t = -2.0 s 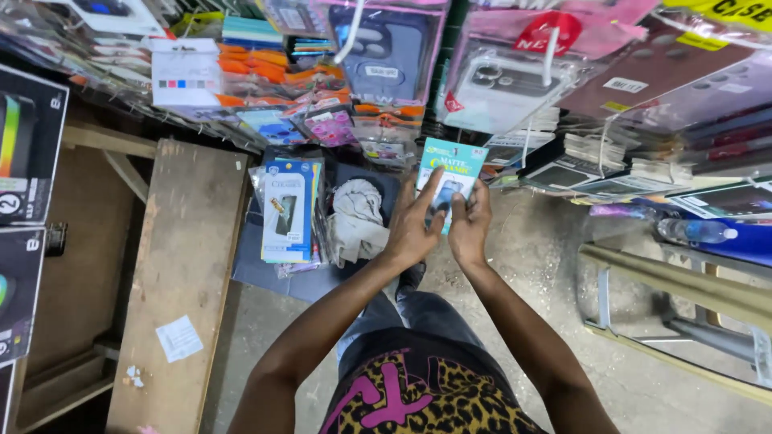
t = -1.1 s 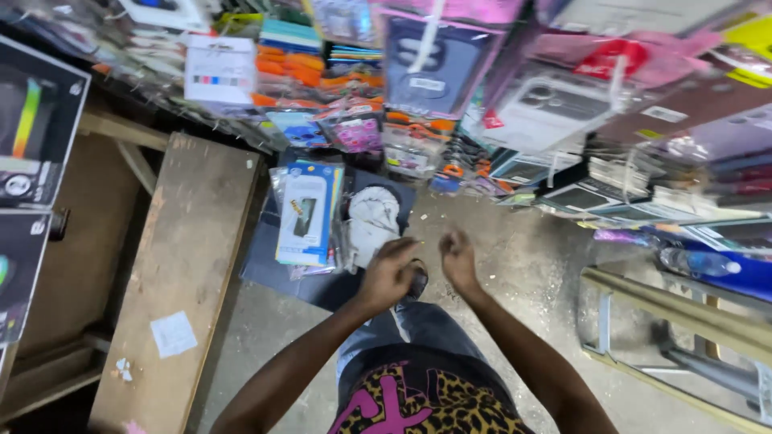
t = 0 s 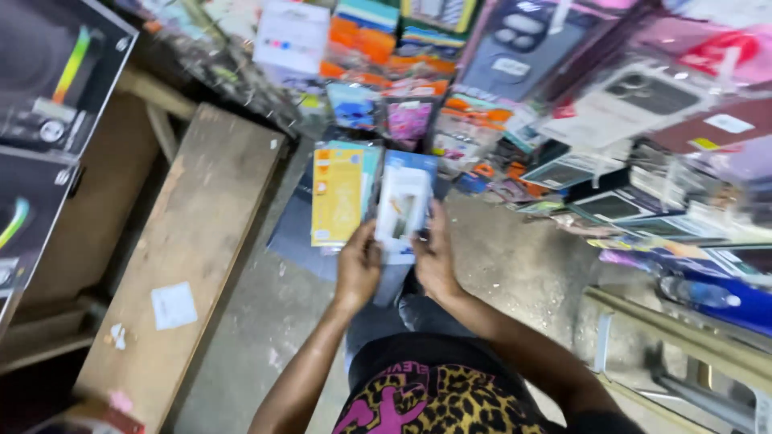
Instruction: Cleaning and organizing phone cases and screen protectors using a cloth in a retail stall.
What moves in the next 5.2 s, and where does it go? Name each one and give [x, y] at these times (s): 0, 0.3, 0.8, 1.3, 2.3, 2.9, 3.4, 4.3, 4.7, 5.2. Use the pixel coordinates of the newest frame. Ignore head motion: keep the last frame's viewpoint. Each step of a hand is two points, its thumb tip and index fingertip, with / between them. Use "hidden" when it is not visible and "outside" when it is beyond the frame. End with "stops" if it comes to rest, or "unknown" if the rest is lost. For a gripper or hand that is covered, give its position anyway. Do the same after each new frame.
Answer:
blue screen protector pack: [404, 207] [547, 214] [556, 169] hidden hidden hidden hidden hidden hidden hidden
yellow screen protector pack: [337, 197] [337, 197] [337, 197] [337, 197] [446, 217] [543, 204] [524, 165] [544, 145] [544, 145] hidden
teal screen protector pack: hidden hidden hidden hidden [351, 202] [351, 202] [351, 202] [361, 198] [441, 216] [534, 213]
left hand: [379, 246]/[380, 214] [506, 236]/[530, 191] [525, 214]/[539, 171] [403, 220]/[396, 192] [423, 229]/[423, 192] [527, 232]/[545, 190] [518, 225]/[535, 191] [366, 221]/[334, 193] [409, 237]/[415, 220] [502, 237]/[505, 198]
right hand: [409, 234]/[434, 202] [510, 245]/[561, 224] [530, 204]/[563, 180] [482, 198]/[502, 186] [454, 226]/[468, 206] [538, 219]/[558, 203] [541, 172]/[543, 177] [379, 237]/[386, 216] [433, 240]/[454, 217] [528, 233]/[540, 217]

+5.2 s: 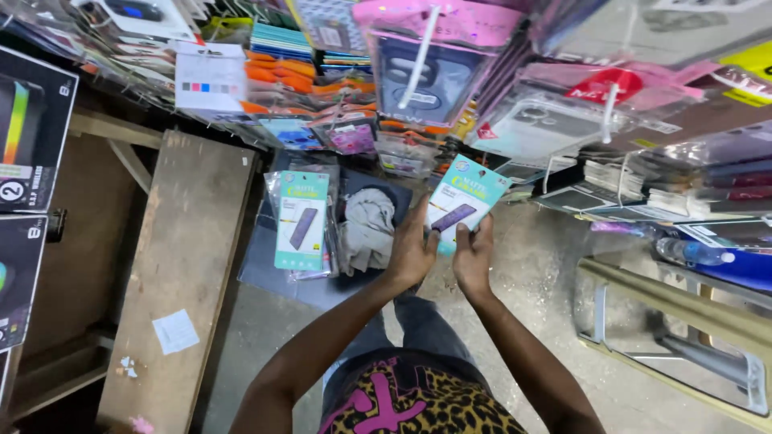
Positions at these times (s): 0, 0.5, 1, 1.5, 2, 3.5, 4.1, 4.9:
teal screen protector pack: [461, 205] [463, 142] [462, 136] [461, 129] [460, 119] hidden hidden hidden
teal screen protector pack: [302, 219] [302, 219] [298, 219] [311, 216] [458, 208] [463, 130] [463, 130] hidden
teal screen protector pack: hidden hidden hidden [295, 220] [295, 220] [300, 233] [425, 223] [468, 174]
left hand: [436, 234]/[428, 195] [408, 237]/[409, 211] [302, 245]/[272, 227] [321, 255]/[289, 225] [447, 248]/[439, 194] [308, 270]/[278, 250] [399, 249]/[385, 206] [434, 243]/[436, 201]
right hand: [460, 225]/[470, 207] [466, 167]/[473, 171] [341, 244]/[336, 225] [348, 251]/[356, 223] [447, 243]/[468, 226] [332, 271]/[333, 244] [415, 250]/[436, 223] [466, 199]/[481, 178]

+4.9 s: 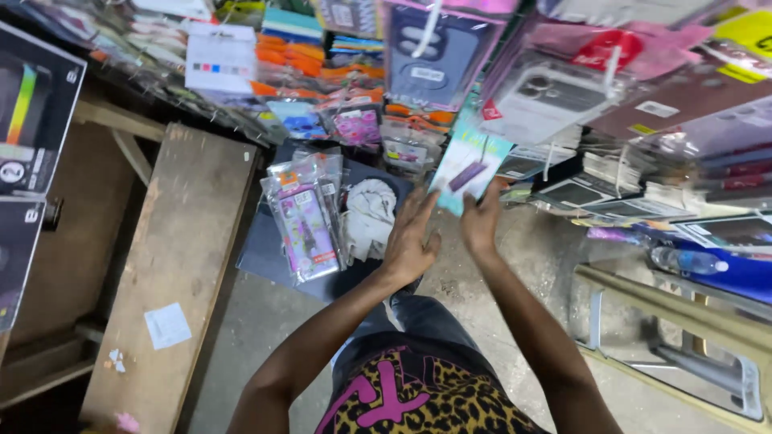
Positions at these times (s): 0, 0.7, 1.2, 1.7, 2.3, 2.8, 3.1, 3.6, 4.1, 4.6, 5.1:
teal screen protector pack: [470, 169] [477, 125] [477, 125] [477, 125] hidden hidden hidden hidden hidden hidden hidden
lilac phone case in plastic bag: [304, 227] [302, 219] [375, 225] [466, 199] [472, 186] [489, 144] [489, 144] hidden hidden hidden hidden
dark flat box: [332, 247] [332, 247] [332, 247] [332, 247] [332, 247] [332, 247] [332, 247] [332, 247] [341, 220] [386, 253] [423, 262]
left hand: [434, 233]/[439, 190] [326, 252]/[288, 231] [388, 264]/[365, 225] [451, 242]/[459, 193] [456, 231]/[461, 181] [360, 236]/[350, 207] [330, 242]/[306, 215] [294, 230]/[268, 213] [292, 179]/[290, 191] [336, 222]/[326, 231] [364, 232]/[352, 234]
right hand: [466, 195]/[482, 174] [352, 258]/[351, 233] [391, 268]/[410, 243] [445, 237]/[472, 221] [454, 223]/[479, 209] [441, 214]/[480, 197] [447, 197]/[484, 183] [472, 170]/[481, 164] [410, 220]/[429, 220] [445, 247]/[469, 236] [482, 255]/[507, 242]

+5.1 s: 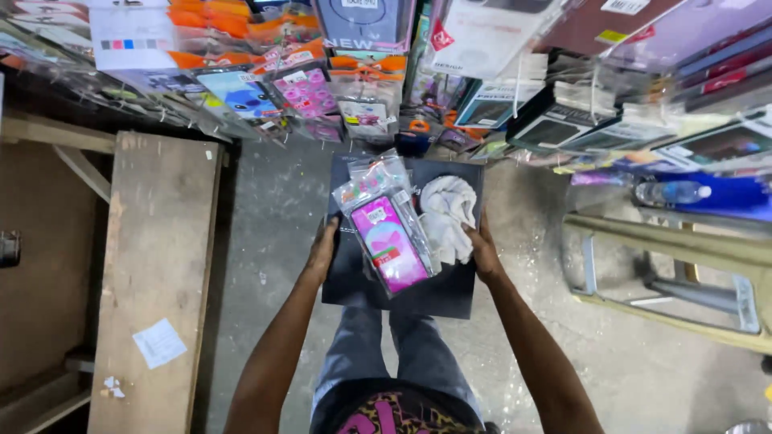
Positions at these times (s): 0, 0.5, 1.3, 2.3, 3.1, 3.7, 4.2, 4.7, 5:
magenta phone case in plastic bag: [388, 245] [413, 262] [449, 201] [454, 124] [450, 100] [450, 100] [450, 100] hidden hidden
panda phone case in plastic bag: hidden hidden [430, 268] [430, 268] [422, 253] [418, 250] [469, 151] [473, 129] [460, 96]
dark flat box: [403, 236] [425, 242] stops
left hand: [337, 215]/[326, 220] [415, 259]/[384, 237] [431, 202]/[408, 163] [427, 135]/[427, 113] [426, 283]/[398, 243] [418, 261]/[386, 228] [471, 179]/[435, 135] [471, 162]/[437, 124] [451, 203]/[426, 169]
right hand: [461, 220]/[486, 204] [416, 257]/[438, 236] [448, 209]/[476, 171] [456, 131]/[470, 125] [438, 276]/[454, 257] [423, 282]/[431, 260] [479, 181]/[483, 162] [484, 157]/[487, 144] [474, 130]/[479, 122]

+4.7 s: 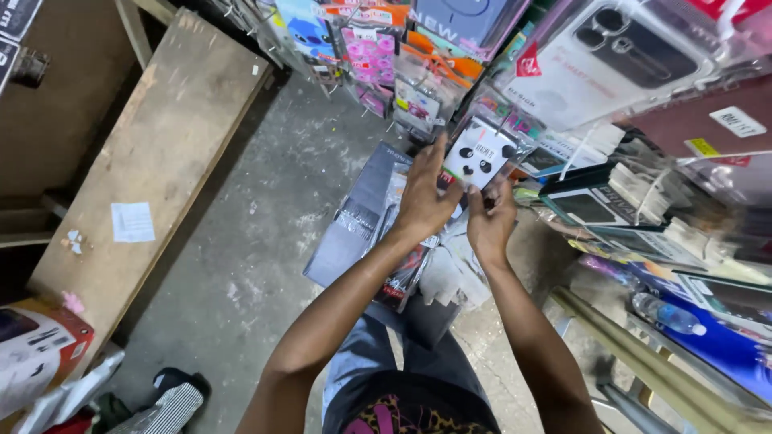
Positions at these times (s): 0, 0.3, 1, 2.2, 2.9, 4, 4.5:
panda phone case in plastic bag: [476, 157] [479, 120] [479, 120] hidden hidden hidden hidden
black and red phone case in plastic bag: [404, 263] [404, 263] [399, 261] [473, 139] [464, 123] hidden hidden
black and white graphic phone case in plastic bag: hidden hidden hidden hidden [391, 253] [468, 122] [461, 122]
pastel phone case in plastic bag: hidden hidden hidden hidden hidden [377, 234] [374, 250]
left hand: [461, 187]/[446, 137] [425, 217]/[417, 174] [395, 288]/[372, 251] [414, 223]/[398, 183] [385, 292]/[362, 248] [437, 188]/[422, 142] [371, 298]/[357, 264]
right hand: [476, 187]/[484, 177] [482, 157]/[490, 152] [413, 296]/[421, 273] [481, 155]/[499, 149] [388, 289]/[419, 258] [453, 148]/[495, 128] [374, 299]/[401, 262]

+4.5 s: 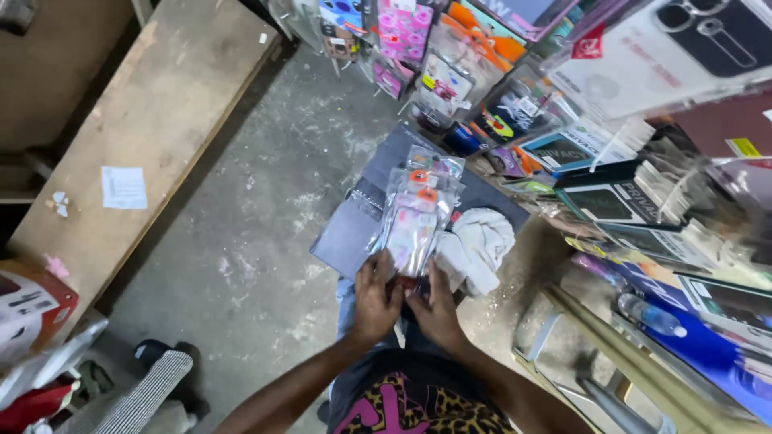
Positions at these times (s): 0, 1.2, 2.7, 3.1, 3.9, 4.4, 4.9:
pastel phone case in plastic bag: [410, 237] [514, 130] hidden hidden hidden hidden hidden
pink Hello Kitty phone case in plastic bag: hidden [413, 242] [501, 149] [510, 129] [510, 129] hidden hidden
dark anime phone case in plastic bag: hidden hidden hidden [422, 219] [437, 229] [486, 168] [507, 127]
light blue phone case in plastic bag: hidden hidden hidden hidden hidden [405, 230] [424, 219]
left hand: [401, 286]/[388, 251] [461, 212]/[453, 170] [470, 201]/[460, 153] [424, 238]/[409, 204] [436, 266]/[415, 224] [474, 210]/[459, 161] [436, 223]/[420, 184]
right hand: [405, 288]/[433, 252] [496, 169]/[513, 154] [495, 170]/[505, 167] [508, 165]/[511, 175] [440, 251]/[455, 238] [478, 198]/[499, 183] [494, 161]/[518, 159]

